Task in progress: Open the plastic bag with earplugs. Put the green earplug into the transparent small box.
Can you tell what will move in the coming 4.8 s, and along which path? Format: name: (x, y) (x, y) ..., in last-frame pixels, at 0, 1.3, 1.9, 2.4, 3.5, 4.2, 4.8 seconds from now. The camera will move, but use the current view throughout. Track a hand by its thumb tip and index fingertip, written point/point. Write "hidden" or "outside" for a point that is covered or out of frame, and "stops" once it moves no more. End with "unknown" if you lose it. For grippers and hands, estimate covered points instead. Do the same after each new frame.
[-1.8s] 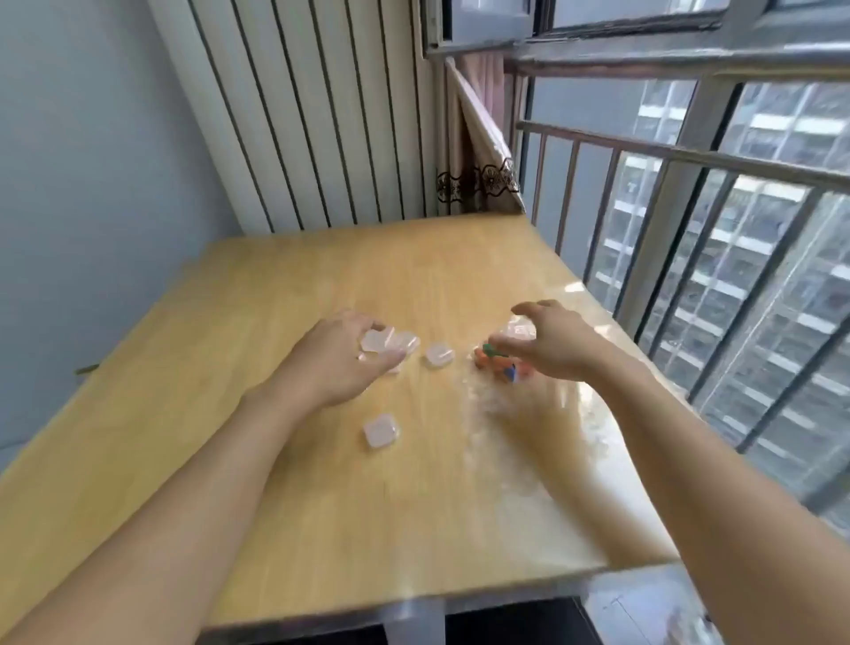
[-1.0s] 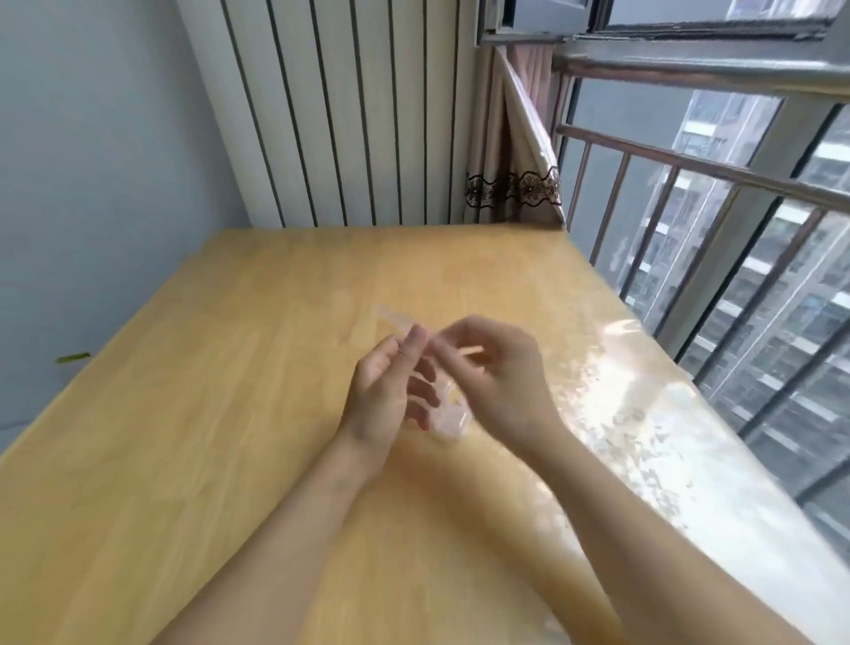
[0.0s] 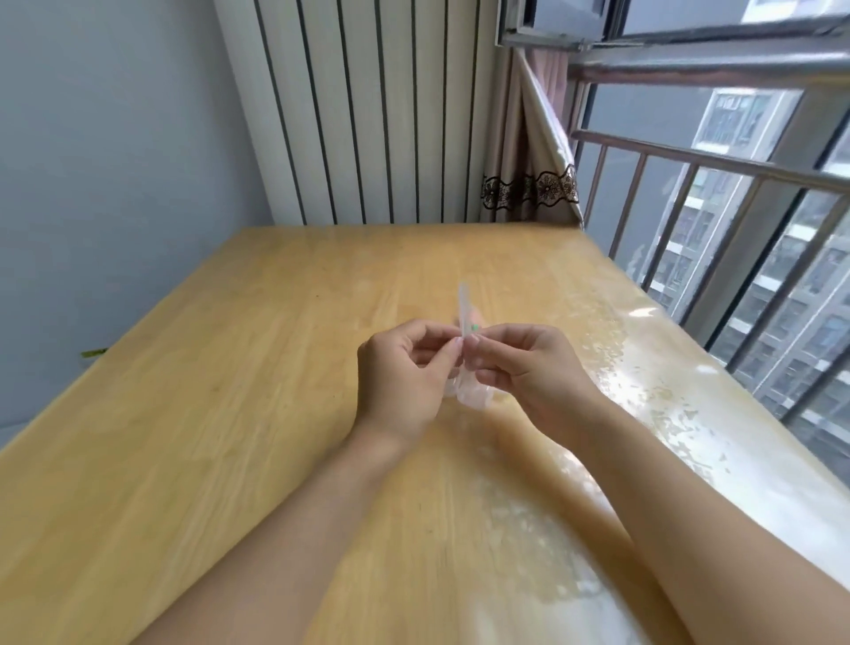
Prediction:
clear plastic bag of colorful earplugs: (466, 343) (472, 340) (467, 343) (460, 342) (361, 313) (342, 356) (342, 356)
small transparent hinged box: hidden hidden hidden hidden (502, 376) (465, 335) (467, 349)
left hand: (458, 342)/(460, 335) (460, 346)/(472, 353) (452, 345)/(467, 347) (422, 333)/(427, 345) (367, 329)/(366, 316) (481, 353)/(458, 310) (482, 358)/(469, 353)
right hand: (467, 342)/(464, 352) (462, 361)/(463, 371) (464, 360)/(462, 362) (501, 332)/(508, 345) (507, 374)/(484, 350) (483, 326)/(453, 322) (468, 345)/(462, 347)

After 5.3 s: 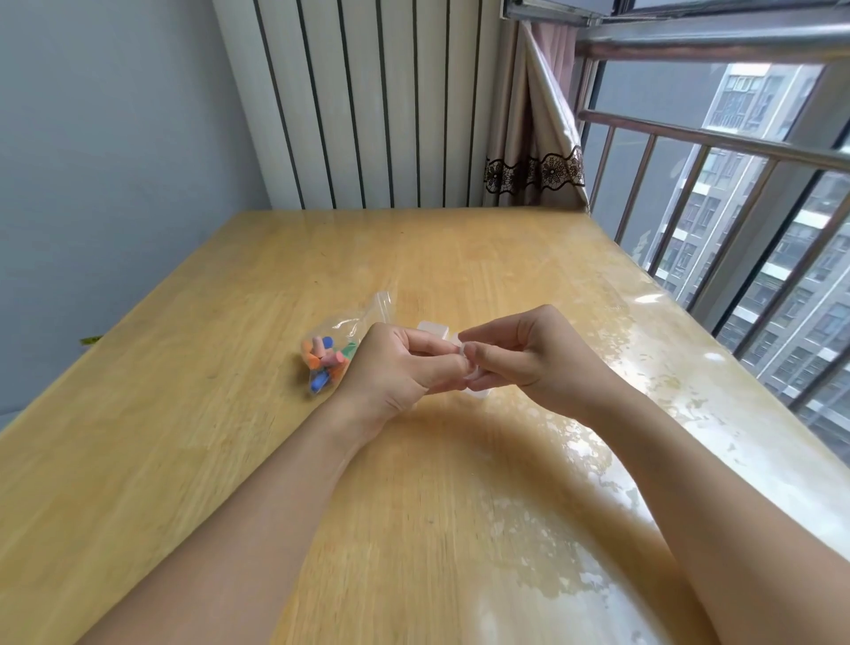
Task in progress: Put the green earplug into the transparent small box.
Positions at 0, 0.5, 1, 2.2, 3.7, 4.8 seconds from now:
clear plastic bag of colorful earplugs: (341, 343) (341, 343) (341, 343) (341, 343) (367, 347) (446, 330)
small transparent hinged box: (469, 359) (465, 348) (468, 340) (463, 330) hidden hidden
left hand: (474, 366)/(470, 361) (477, 353)/(471, 337) (482, 358)/(465, 332) (475, 342)/(463, 281) (386, 372)/(394, 330) (422, 314)/(423, 314)
right hand: (468, 348)/(458, 349) (477, 357)/(455, 334) (482, 354)/(462, 319) (470, 346)/(458, 318) (458, 352)/(438, 341) (452, 348)/(448, 291)

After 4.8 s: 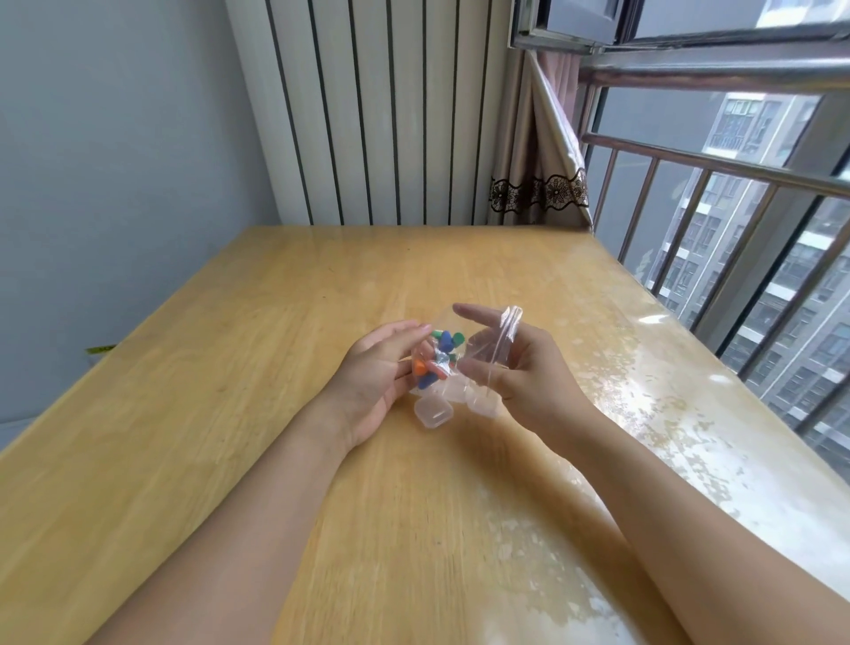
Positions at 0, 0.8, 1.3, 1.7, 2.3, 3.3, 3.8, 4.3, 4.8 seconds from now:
clear plastic bag of colorful earplugs: (454, 348) (457, 351) (452, 360) (438, 346) (370, 339) (363, 347) stops
small transparent hinged box: hidden hidden hidden hidden hidden (522, 379) (489, 385) (494, 378) (486, 360)
green foam earplug: hidden hidden (456, 372) (470, 341) (495, 326) (471, 358) (490, 374) (483, 371) (476, 352)
green foam earplug: hidden hidden hidden (481, 339) (504, 342) (524, 361) (503, 359) (503, 349) (496, 320)
left hand: (430, 332)/(431, 332) (448, 363)/(437, 321) (442, 387)/(446, 330) (418, 364)/(417, 323) (336, 328)/(310, 291) (481, 371)/(464, 352) (484, 382)/(501, 367) (493, 381)/(500, 367) (477, 360)/(479, 345)
right hand: (461, 366)/(457, 310) (476, 348)/(470, 374) (459, 374)/(462, 386) (479, 344)/(481, 352) (502, 330)/(491, 342) (520, 378)/(525, 369) (492, 367)/(490, 364) (497, 359)/(496, 355) (492, 327)/(488, 322)

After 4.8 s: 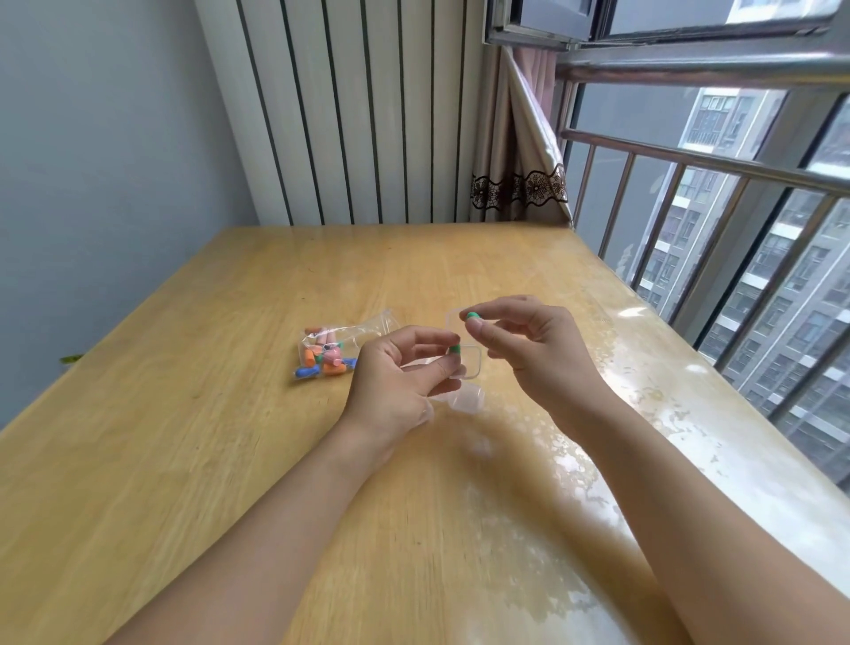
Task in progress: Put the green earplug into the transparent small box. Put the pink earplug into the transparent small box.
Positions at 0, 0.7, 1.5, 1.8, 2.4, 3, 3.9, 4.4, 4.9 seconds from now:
clear plastic bag of colorful earplugs: (339, 347) (339, 347) (339, 347) (339, 347) (339, 347) (339, 347) (339, 347) (366, 339) (379, 337)
small transparent hinged box: (464, 358) (460, 357) (467, 362) (459, 361) (461, 360) (463, 349) (460, 342) (499, 352) (489, 359)
green foam earplug: (454, 350) (466, 366) (475, 379) (465, 373) (467, 367) (462, 357) (454, 343) (493, 353) hidden
green foam earplug: (473, 317) (457, 353) (454, 358) (453, 360) (453, 357) (462, 349) (468, 342) (504, 352) hidden
left hand: (456, 358)/(457, 343) (462, 368)/(456, 339) (465, 384)/(460, 340) (456, 375)/(455, 341) (462, 373)/(462, 341) (464, 372)/(455, 327) (459, 352)/(456, 328) (411, 354)/(352, 318) (376, 336)/(379, 345)
right hand: (469, 325)/(465, 319) (465, 348)/(458, 351) (463, 356)/(469, 371) (462, 364)/(471, 364) (464, 348)/(460, 349) (469, 338)/(458, 328) (462, 352)/(462, 335) (513, 363)/(507, 349) (447, 365)/(427, 348)

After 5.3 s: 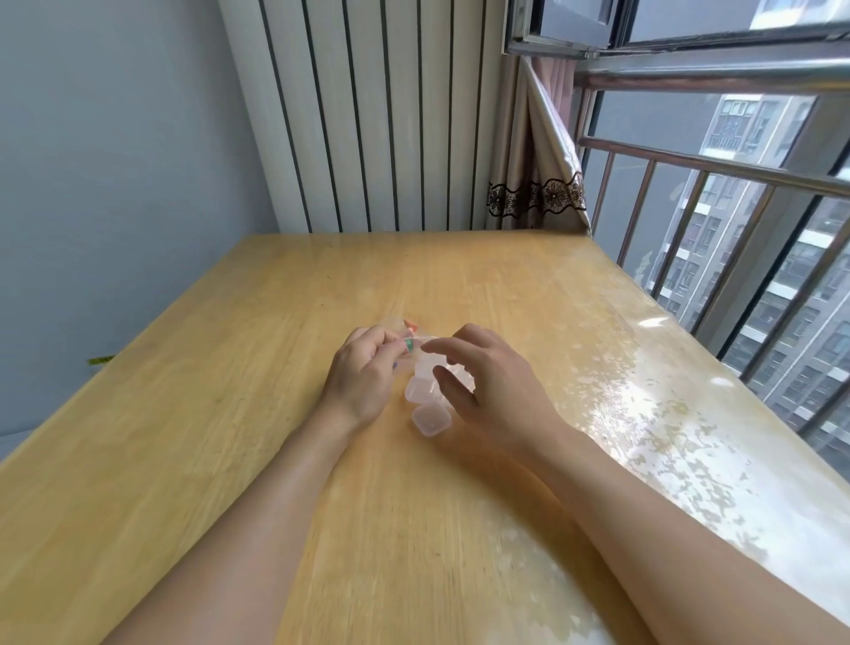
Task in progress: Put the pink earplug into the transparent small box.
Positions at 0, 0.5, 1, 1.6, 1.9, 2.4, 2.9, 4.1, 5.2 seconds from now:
clear plastic bag of colorful earplugs: (406, 342) (412, 348) (410, 343) (407, 347) (407, 353) (392, 352) (396, 332) (399, 352) (417, 357)
left hand: (402, 341)/(409, 360) (396, 342)/(398, 355) (383, 313)/(377, 321) (364, 313)/(370, 323) (385, 338)/(380, 342) (352, 331)/(352, 341) (364, 305)/(364, 304) (390, 319)/(376, 335) (412, 370)/(417, 352)
right hand: (439, 369)/(421, 347) (433, 380)/(422, 389) (427, 387)/(407, 385) (420, 400)/(404, 395) (426, 402)/(406, 397) (430, 394)/(418, 394) (434, 402)/(417, 385) (431, 390)/(419, 373) (414, 378)/(420, 379)

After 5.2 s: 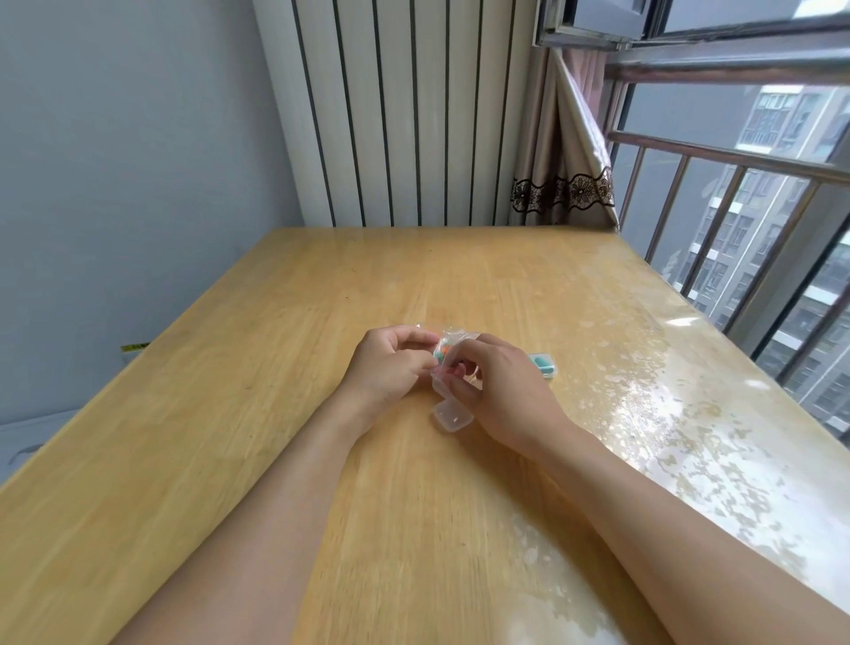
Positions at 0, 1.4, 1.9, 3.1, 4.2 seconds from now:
clear plastic bag of colorful earplugs: (444, 350) (418, 345) (409, 336) (409, 336) (417, 344)
small transparent hinged box: hidden (510, 402) (502, 351) (497, 379) hidden
left hand: (437, 363)/(442, 345) (402, 328)/(401, 318) (511, 360)/(492, 322) (503, 391)/(505, 402) (434, 361)/(431, 345)
right hand: (440, 371)/(446, 372) (480, 405)/(483, 373) (509, 338)/(495, 333) (506, 386)/(522, 408) (481, 350)/(460, 349)

